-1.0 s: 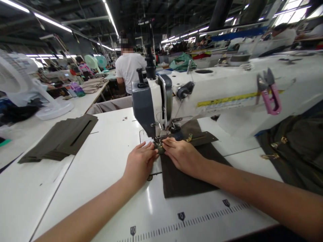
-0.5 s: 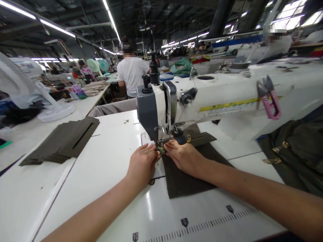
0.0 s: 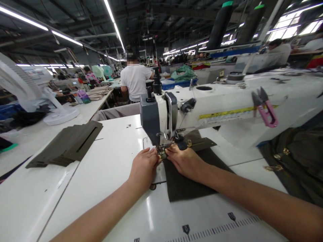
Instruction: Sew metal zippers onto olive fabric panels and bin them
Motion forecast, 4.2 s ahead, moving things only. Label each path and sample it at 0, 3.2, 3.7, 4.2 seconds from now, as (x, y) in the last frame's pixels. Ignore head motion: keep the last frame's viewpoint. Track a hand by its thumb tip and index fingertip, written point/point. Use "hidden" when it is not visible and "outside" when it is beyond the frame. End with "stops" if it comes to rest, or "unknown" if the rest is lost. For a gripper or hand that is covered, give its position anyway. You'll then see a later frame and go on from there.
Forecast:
right hand: (170, 156)/(166, 155) outside/(280, 225) outside outside

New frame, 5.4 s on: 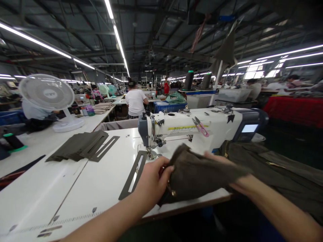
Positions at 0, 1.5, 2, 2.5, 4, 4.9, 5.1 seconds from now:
olive fabric panel with metal zipper: (199, 176) (178, 182) (177, 180) (176, 183) (172, 174) (176, 175) (177, 171)
slotted olive fabric strip: (134, 175) (137, 170) (137, 172) (137, 172) (136, 191) (158, 187) (158, 184)
left hand: (170, 169)/(172, 173) (168, 204)/(159, 167) (167, 203)/(158, 168) (161, 193)/(160, 192) (129, 175)/(137, 169) (150, 171)/(155, 169) (151, 170)/(155, 168)
right hand: (202, 154)/(196, 165) (186, 168)/(188, 164) (164, 178)/(160, 165) (167, 178)/(160, 170) (162, 189)/(154, 168) (161, 174)/(155, 163) (158, 174)/(153, 161)

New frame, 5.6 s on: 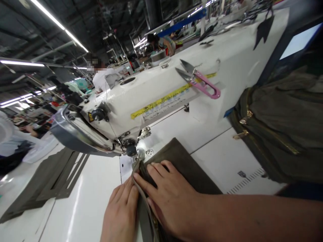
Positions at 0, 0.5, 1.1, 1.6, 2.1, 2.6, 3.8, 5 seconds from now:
olive fabric panel with metal zipper: (177, 188) (180, 198) (177, 196) (169, 179) (167, 180) (169, 182) (163, 178) (158, 155)
slotted olive fabric strip: (146, 212) (152, 216) (153, 212) (148, 193) (148, 194) (148, 196) (138, 184) (138, 166)
left hand: (135, 200)/(144, 183) (134, 198)/(143, 185) (136, 198)/(144, 185) (135, 181)/(140, 170) (135, 180)/(141, 171) (135, 179)/(142, 171) (130, 201)/(140, 187) (132, 174)/(138, 169)
right hand: (145, 200)/(135, 175) (157, 198)/(140, 182) (159, 198)/(141, 183) (154, 180)/(138, 169) (154, 181)/(141, 169) (150, 180)/(137, 167) (150, 230)/(143, 223) (143, 191)/(143, 193)

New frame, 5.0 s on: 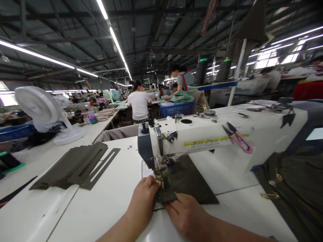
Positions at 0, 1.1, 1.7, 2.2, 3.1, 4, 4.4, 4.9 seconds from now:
right hand: (168, 209)/(165, 211) (164, 186)/(161, 185) (165, 181)/(159, 180) (161, 176)/(160, 180) unknown

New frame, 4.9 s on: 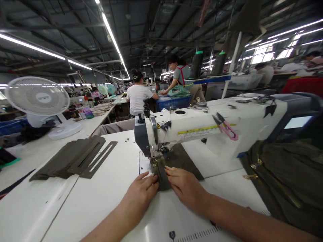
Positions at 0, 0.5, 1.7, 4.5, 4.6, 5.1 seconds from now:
olive fabric panel with metal zipper: (180, 165) (175, 160) (173, 158) (181, 178) (182, 183) (183, 185)
slotted olive fabric strip: (161, 171) (159, 166) (158, 164) (177, 164) (178, 166) (176, 164)
left hand: (156, 188)/(161, 186) (155, 177)/(159, 175) (152, 170)/(155, 171) (180, 198)/(186, 198) (156, 181)/(159, 180) (151, 171)/(155, 171)
right hand: (172, 181)/(161, 180) (168, 170)/(159, 172) (166, 164)/(162, 169) unknown

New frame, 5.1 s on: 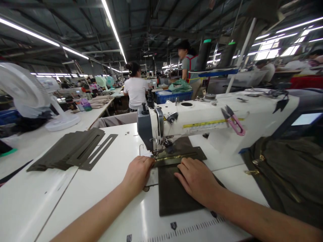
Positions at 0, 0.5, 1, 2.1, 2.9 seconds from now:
slotted olive fabric strip: (178, 157) (179, 153) (180, 154) (180, 151) (178, 150)
right hand: (178, 170)/(181, 173) (161, 170)/(165, 165) (163, 170)/(164, 172) (163, 163)/(159, 161) (163, 159)/(159, 162)

